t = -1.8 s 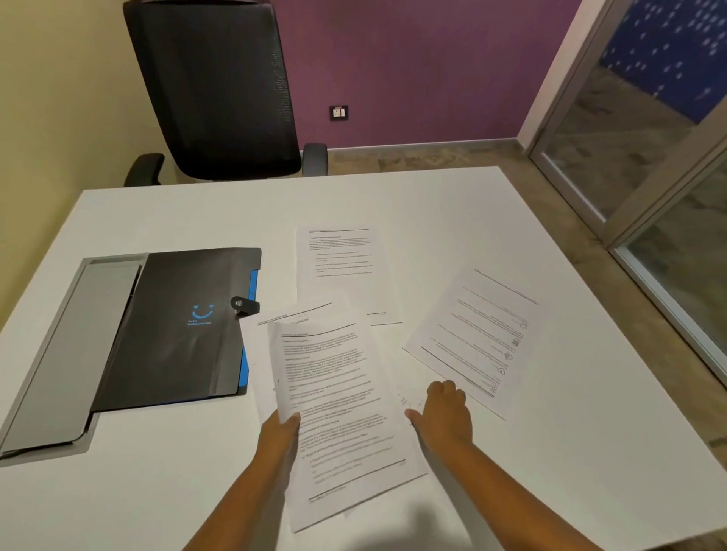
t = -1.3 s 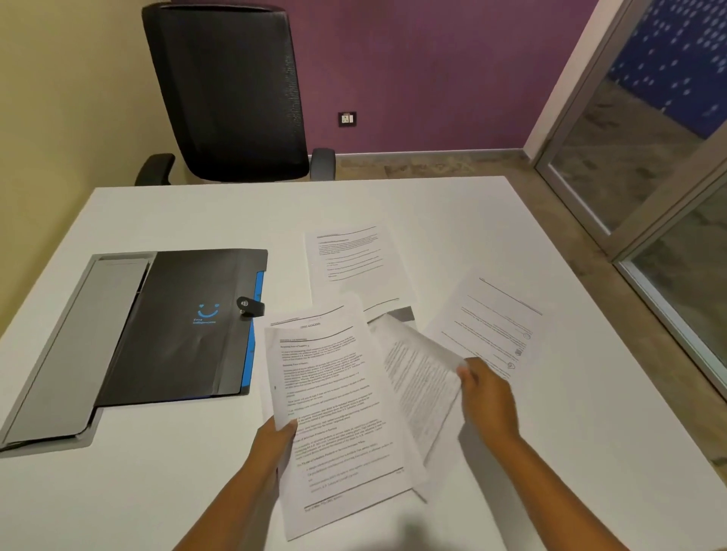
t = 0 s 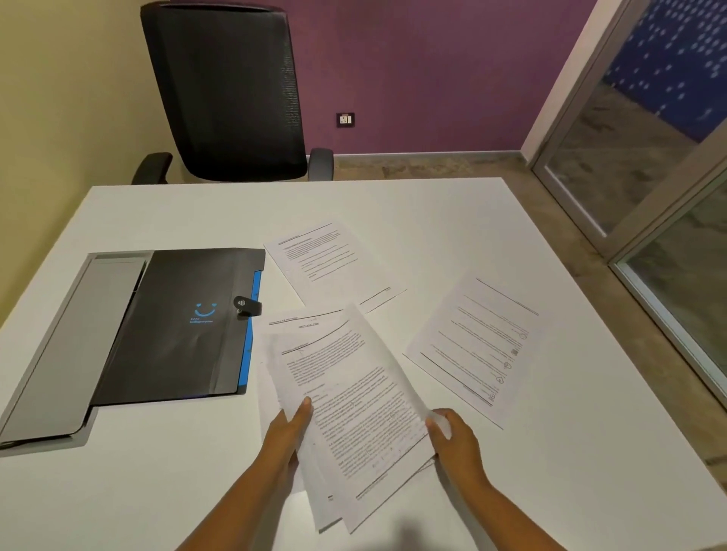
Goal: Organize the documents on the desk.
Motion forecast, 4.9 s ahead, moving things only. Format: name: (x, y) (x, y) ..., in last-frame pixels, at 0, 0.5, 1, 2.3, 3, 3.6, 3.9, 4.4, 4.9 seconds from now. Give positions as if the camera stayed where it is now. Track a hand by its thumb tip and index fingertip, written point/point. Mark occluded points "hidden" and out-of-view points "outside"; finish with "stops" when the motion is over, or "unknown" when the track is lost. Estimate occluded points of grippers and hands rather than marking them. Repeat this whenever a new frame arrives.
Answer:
stack of printed papers: (338, 420) (368, 363) (395, 347) (326, 401) (353, 349) (339, 345) (325, 400) (313, 395) (312, 383)
sheet with dense text: (351, 409) (373, 363) (395, 347) (331, 401) (357, 346) (342, 344) (327, 401) (317, 400) (318, 395)
half-filled printed sheet: (334, 270) (334, 270) (334, 270) (334, 270) (334, 270) (334, 270) (334, 270) (334, 270) (309, 239)
left hand: (313, 402)/(317, 402) (335, 364)/(342, 349) (344, 354)/(343, 334) (296, 403)/(290, 409) (308, 362)/(300, 339) (298, 369)/(297, 361) (295, 409)/(293, 410) (282, 399)/(276, 399) (279, 398)/(254, 390)
right hand: (428, 421)/(426, 421) (419, 356)/(421, 336) (423, 358)/(433, 340) (380, 401)/(392, 382) (385, 355)/(393, 338) (386, 370)/(386, 356) (371, 403)/(376, 390) (371, 360)/(371, 352) (375, 314)/(382, 284)

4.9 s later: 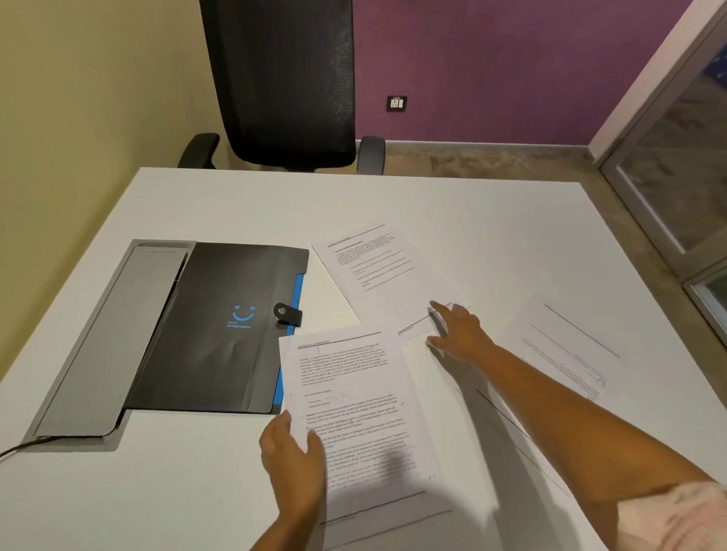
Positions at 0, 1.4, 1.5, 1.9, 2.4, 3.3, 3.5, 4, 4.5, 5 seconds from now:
stack of printed papers: (358, 426) (365, 476) stops
half-filled printed sheet: (384, 281) (439, 397) (429, 415) (410, 403) (403, 397) (333, 413) (329, 420) (422, 326) (446, 476) hidden
printed sheet with icons: (557, 364) (557, 364) (557, 364) (557, 364) (552, 381) (398, 416) (396, 418) (422, 391) (428, 406) (427, 410)
left hand: (316, 426)/(289, 412) (360, 401)/(368, 393) (354, 413)/(360, 408) (354, 433)/(363, 446) (351, 446)/(354, 449) (350, 443)/(345, 448) (348, 462)/(343, 445) (336, 435)/(342, 417) (344, 410)/(344, 386) (347, 397)/(347, 381)
right hand: (427, 338)/(436, 303) (474, 431)/(463, 404) (468, 444)/(459, 416) (486, 436)/(474, 433) (494, 437)/(504, 404) (396, 485)/(393, 493) (410, 466)/(398, 450) (461, 405)/(457, 381) (451, 409)/(455, 387) (498, 375)/(498, 312)

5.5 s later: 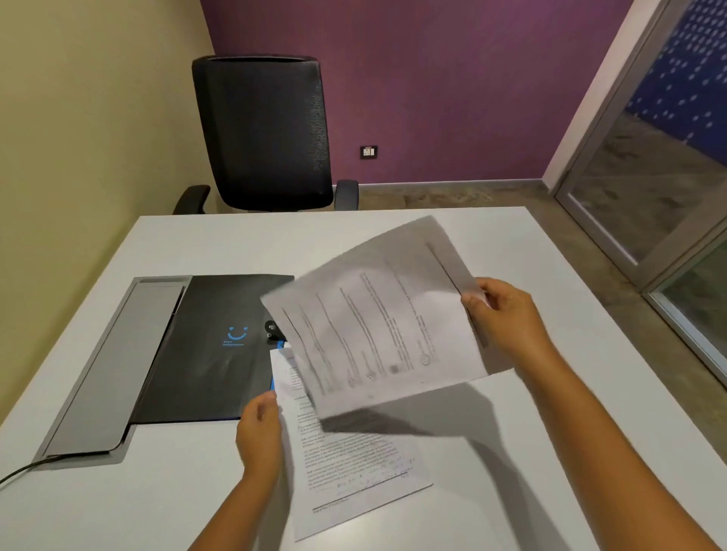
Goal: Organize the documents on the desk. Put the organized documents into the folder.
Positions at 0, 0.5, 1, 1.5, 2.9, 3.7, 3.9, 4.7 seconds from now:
stack of printed papers: (344, 437) (344, 437) (333, 424) (347, 405) (386, 395) (386, 381) (376, 380) (423, 370)
printed sheet with icons: (381, 320) (384, 387) (355, 412) (350, 402) (385, 387) (385, 381) (376, 380) (423, 371)
left hand: (268, 397)/(273, 394) (281, 414)/(292, 429) (301, 408)/(298, 423) (318, 409)/(315, 410) (352, 344)/(351, 324) (345, 409)/(340, 388) (349, 442)/(343, 418) (282, 394)/(283, 406)
right hand: (465, 294)/(455, 286) (396, 456)/(398, 451) (379, 479)/(386, 460) (417, 434)/(433, 427) (438, 356)/(435, 330) (414, 391)/(419, 380) (406, 415)/(411, 404) (475, 432)/(479, 412)

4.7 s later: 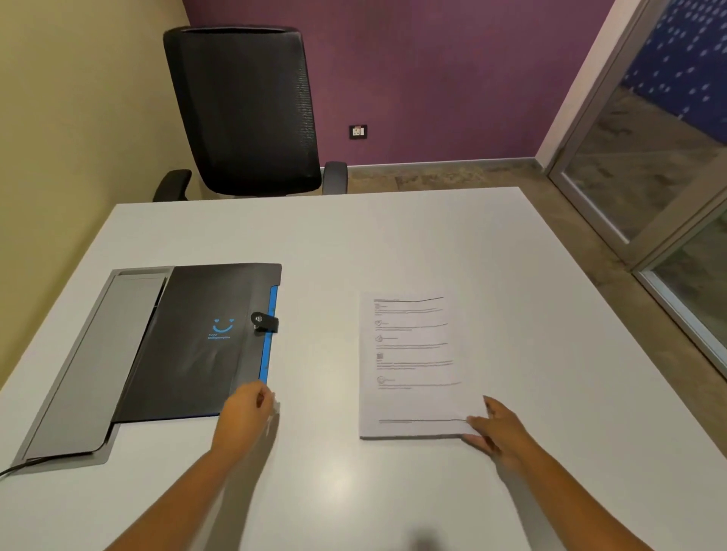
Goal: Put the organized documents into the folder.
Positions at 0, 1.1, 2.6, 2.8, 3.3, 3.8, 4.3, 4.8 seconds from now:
stack of printed papers: (413, 361) (483, 357) stops
printed sheet with icons: (413, 361) (483, 357) stops
black and blue smiley folder: (201, 340) (256, 392) (260, 392) (259, 386) (305, 384) (313, 389) (319, 390) (320, 386)
left hand: (268, 392)/(269, 405) (318, 435)/(309, 418) (302, 424)/(296, 383) (293, 417)/(288, 364) (316, 408)/(329, 353) (326, 418)/(338, 356) (361, 408)/(354, 362) (374, 406)/(356, 363)
right hand: (467, 421)/(470, 401) (490, 405)/(503, 379) (403, 434)/(405, 399) (379, 424)/(377, 391) (380, 408)/(376, 363) (402, 430)/(376, 387) (494, 401)/(533, 383) (505, 402)/(558, 412)

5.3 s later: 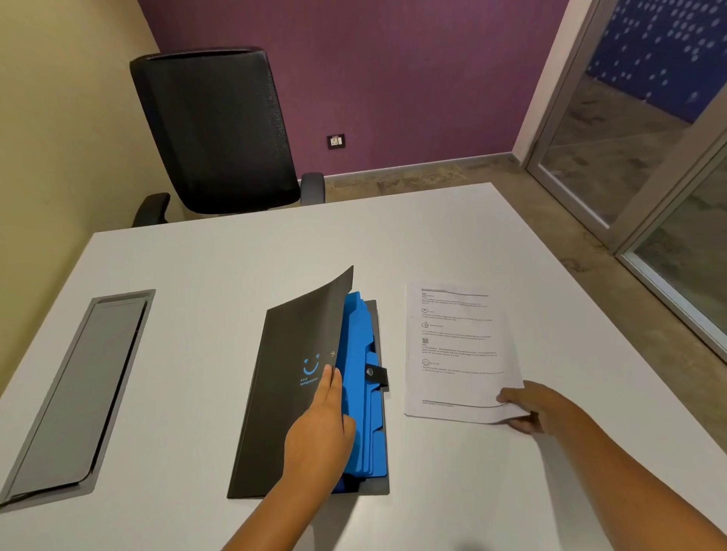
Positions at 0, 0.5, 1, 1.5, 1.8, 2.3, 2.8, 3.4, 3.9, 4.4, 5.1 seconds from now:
stack of printed papers: (459, 352) (466, 329) (435, 345) (407, 344) (379, 351) (369, 356) (367, 356) (379, 372) (389, 398) (389, 398) hidden
printed sheet with icons: (459, 352) (466, 329) (435, 345) (407, 343) (379, 350) (370, 354) hidden hidden hidden hidden hidden
black and blue smiley folder: (300, 389) (297, 388) (294, 388) (306, 391) (303, 388) (293, 390) (316, 393) (327, 404) (332, 411) (337, 412) (348, 409)
left hand: (343, 408)/(335, 364) (339, 411)/(331, 365) (337, 403)/(330, 358) (355, 407)/(344, 358) (354, 401)/(339, 352) (343, 390)/(327, 347) (362, 402)/(348, 352) (364, 423)/(352, 368) (385, 434)/(373, 378) (389, 440)/(376, 380) (370, 492)/(366, 433)
right hand: (498, 406)/(504, 399) (514, 381)/(513, 365) (508, 393)/(499, 365) (454, 390)/(447, 355) (415, 415)/(412, 371) (417, 421)/(403, 377) (358, 417)/(354, 402) (370, 391)/(383, 379) (415, 379)/(417, 361) (409, 388)/(411, 377) (417, 409)/(398, 381)

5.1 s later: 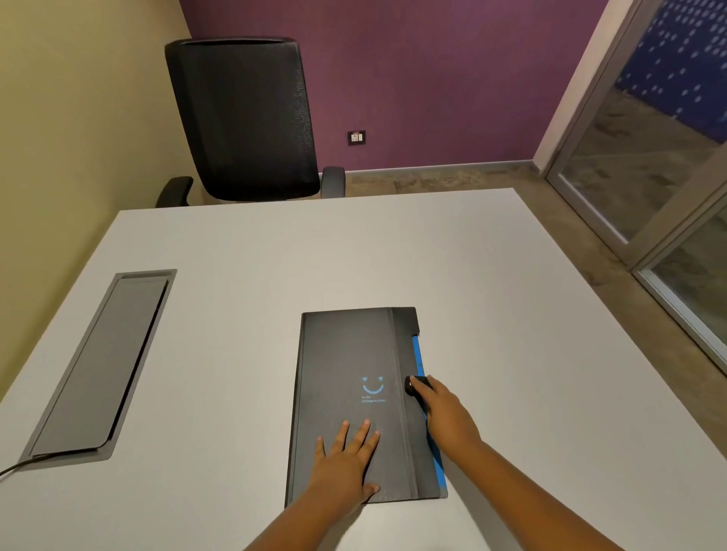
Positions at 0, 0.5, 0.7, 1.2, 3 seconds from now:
black and blue smiley folder: (360, 400) (360, 400) (360, 400) (359, 400) (231, 333)
left hand: (378, 483)/(377, 425) (377, 481)/(375, 425) (377, 482)/(375, 425) (376, 483)/(374, 426) (155, 409)/(158, 401)
right hand: (429, 406)/(411, 377) (428, 409)/(417, 372) (429, 408)/(417, 373) (427, 410)/(411, 372) (287, 340)/(294, 330)

